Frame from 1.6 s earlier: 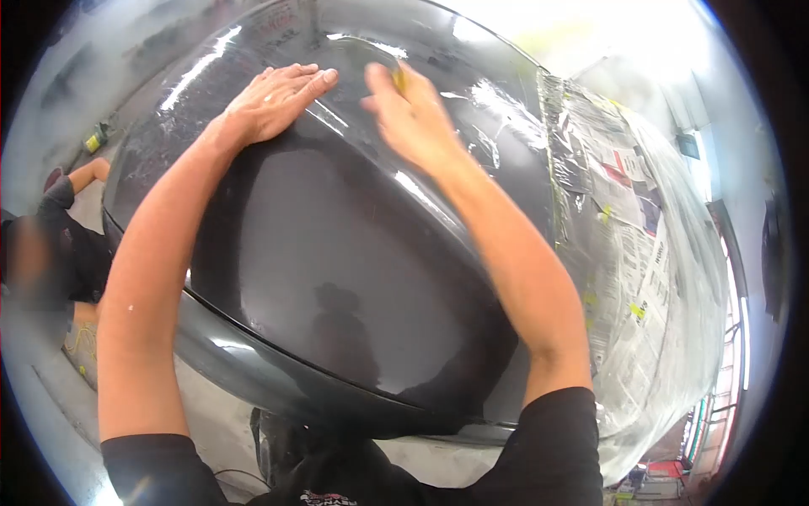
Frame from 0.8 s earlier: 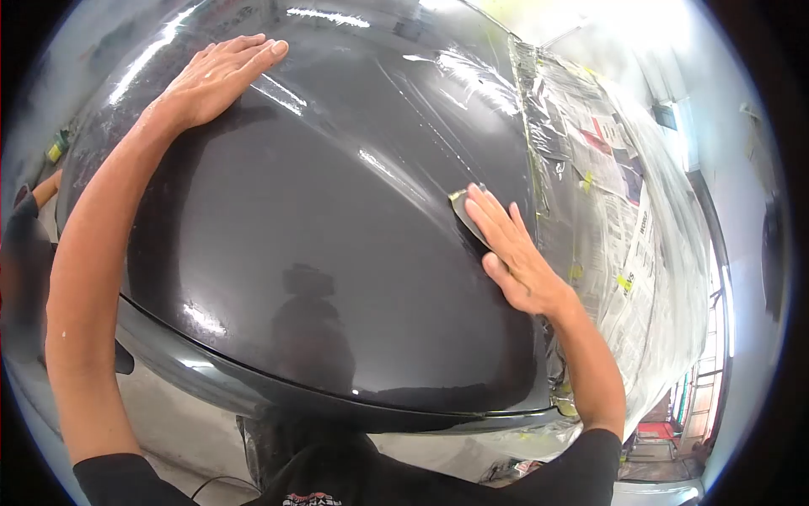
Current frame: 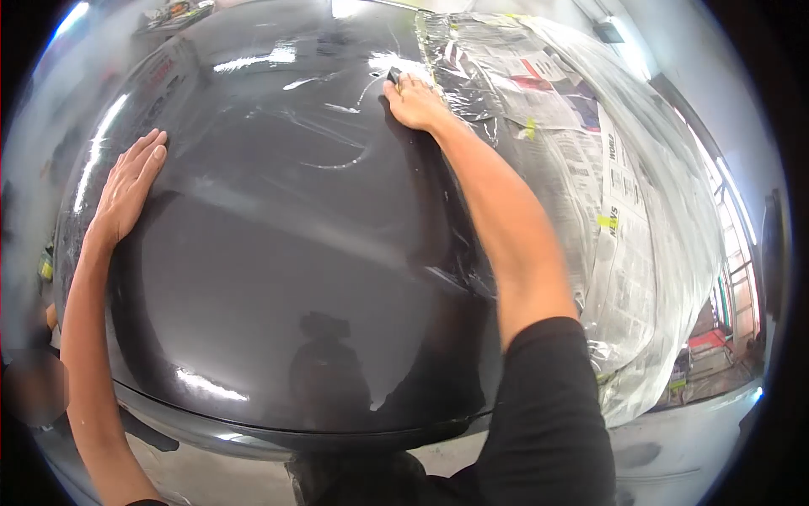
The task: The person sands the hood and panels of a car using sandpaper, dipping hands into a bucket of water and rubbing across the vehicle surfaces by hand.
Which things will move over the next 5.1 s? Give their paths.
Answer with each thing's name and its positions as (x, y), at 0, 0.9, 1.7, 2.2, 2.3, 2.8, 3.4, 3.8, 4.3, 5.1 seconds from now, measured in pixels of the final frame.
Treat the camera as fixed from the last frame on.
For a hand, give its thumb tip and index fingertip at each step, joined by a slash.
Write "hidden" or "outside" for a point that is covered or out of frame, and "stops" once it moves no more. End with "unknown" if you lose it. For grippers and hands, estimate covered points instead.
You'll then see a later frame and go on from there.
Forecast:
gray sandpaper wrapped on yellow sanding block: (397, 82) (406, 66) (411, 91) (413, 83) (403, 68) (404, 67) (418, 98) (409, 72) (411, 85) (434, 161)
right hand: (387, 89)/(403, 79) (394, 54)/(408, 62) (408, 85)/(417, 87) (407, 76)/(419, 76) (392, 61)/(406, 65) (392, 66)/(405, 69) (408, 85)/(417, 91) (400, 69)/(414, 88) (400, 94)/(416, 85) (420, 161)/(438, 151)

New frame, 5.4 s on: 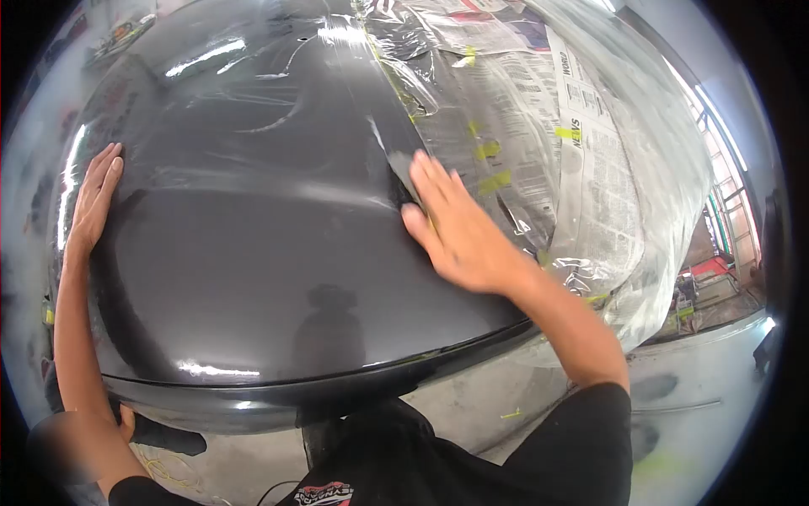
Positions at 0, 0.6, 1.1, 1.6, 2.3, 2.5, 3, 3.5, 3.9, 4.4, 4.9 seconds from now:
gray sandpaper wrapped on yellow sanding block: (415, 186) (387, 130) (352, 73) (328, 54) (345, 44) (337, 37) (330, 44) (330, 45) (333, 29) (303, 36) (304, 40)
right hand: (405, 210)/(419, 160) (375, 147)/(391, 117) (342, 83)/(355, 62) (336, 66)/(335, 54) (342, 40)/(344, 41) (329, 38)/(335, 36) (327, 49)/(329, 42) (335, 47)/(338, 46) (328, 36)/(335, 36) (306, 41)/(304, 35) (306, 46)/(303, 39)

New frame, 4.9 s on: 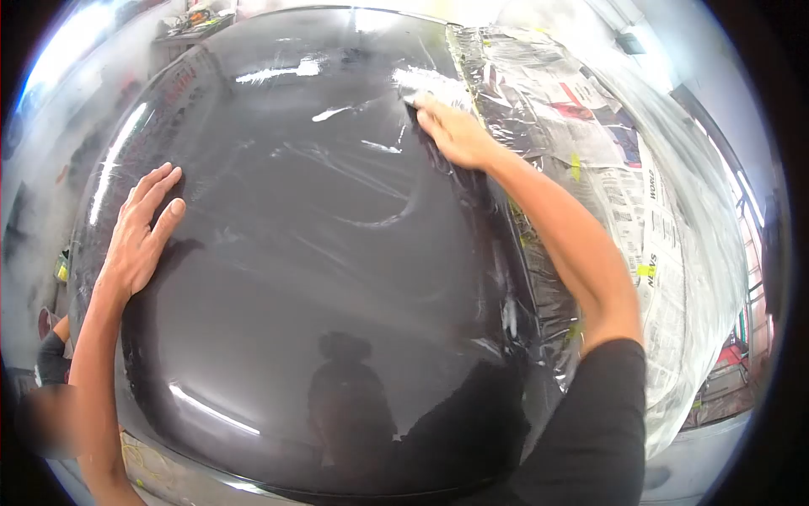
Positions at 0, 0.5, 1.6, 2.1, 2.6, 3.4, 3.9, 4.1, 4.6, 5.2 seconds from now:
gray sandpaper wrapped on yellow sanding block: (417, 106) (405, 124) (394, 117) (426, 105) (440, 91) (451, 102) (461, 139) (453, 108) (443, 94) (475, 216)
right hand: (421, 116)/(415, 104) (422, 145)/(413, 121) (420, 126)/(399, 115) (435, 115)/(428, 102) (439, 95)/(441, 98) (452, 98)/(450, 102) (462, 150)/(468, 132) (448, 110)/(457, 110) (434, 90)/(444, 93) (472, 235)/(482, 201)

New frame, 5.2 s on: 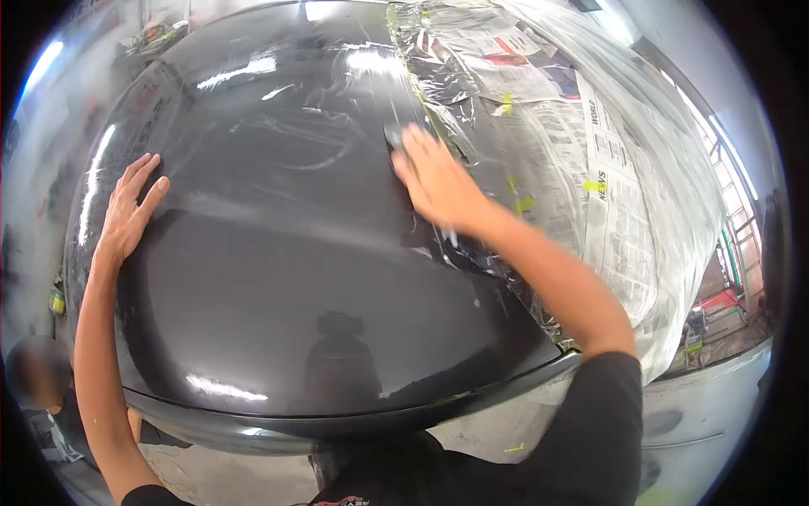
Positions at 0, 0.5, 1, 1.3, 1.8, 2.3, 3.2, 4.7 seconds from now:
gray sandpaper wrapped on yellow sanding block: (401, 148) (403, 124) (407, 133) (453, 235) (470, 261) (420, 144) (389, 86) (327, 56)
right hand: (398, 162)/(408, 136) (394, 125)/(409, 122) (399, 138)/(412, 132) (455, 267)/(460, 227) (469, 292)/(479, 254) (412, 166)/(428, 139) (375, 86)/(394, 83) (316, 58)/(330, 49)

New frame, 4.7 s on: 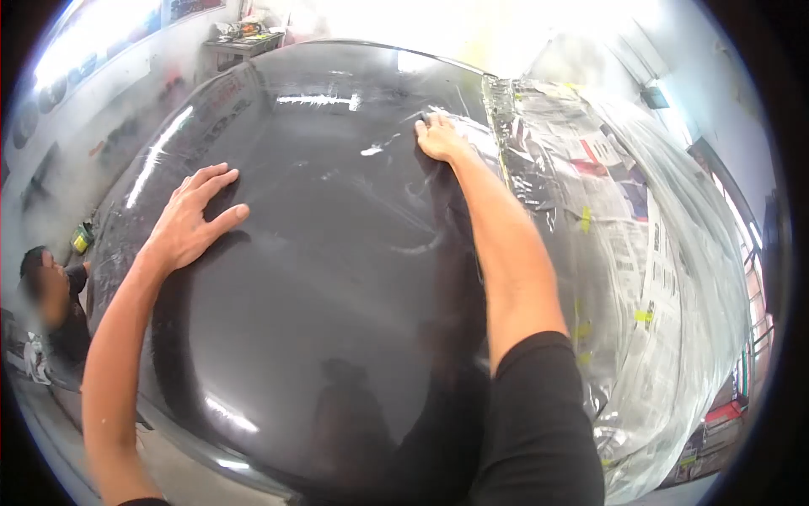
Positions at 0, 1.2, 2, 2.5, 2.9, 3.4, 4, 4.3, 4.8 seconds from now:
gray sandpaper wrapped on yellow sanding block: (429, 123) outside (527, 442) (537, 457) (539, 486) (548, 495) (548, 483) (552, 485) (543, 498)
left hand: (242, 213)/(230, 173) (525, 481)/(544, 420) (363, 399)/(330, 321) (365, 394)/(337, 320) unknown
right hand: (419, 122)/(432, 116) outside/(575, 504) (506, 461)/(537, 421) (520, 471)/(548, 442) (526, 502)/(555, 467) outside/(561, 476) (549, 495)/(541, 485) (540, 504)/(540, 486) outside/(536, 493)

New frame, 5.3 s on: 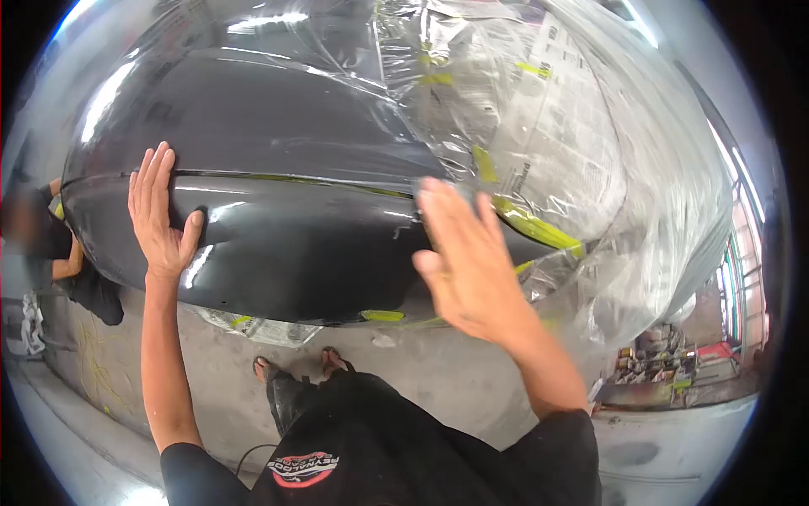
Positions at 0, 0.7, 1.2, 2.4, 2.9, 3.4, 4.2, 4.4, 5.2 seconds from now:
gray sandpaper wrapped on yellow sanding block: (439, 206) (405, 204) (444, 214) (445, 214) (427, 209) (363, 180) (130, 170) (97, 170) (86, 170)
left hand: (203, 204)/(169, 149) (203, 204)/(170, 146) (205, 203)/(171, 147) (341, 202)/(319, 128) (339, 197)/(316, 129) (149, 207)/(108, 186) (123, 241)/(94, 230) stops
right hand: (418, 255)/(430, 199) (368, 257)/(392, 193) (420, 262)/(442, 205) (443, 247)/(457, 195) (430, 244)/(432, 188) (378, 217)/(335, 171) (139, 185)/(124, 172) (98, 184)/(91, 171) (93, 191)/(84, 172)

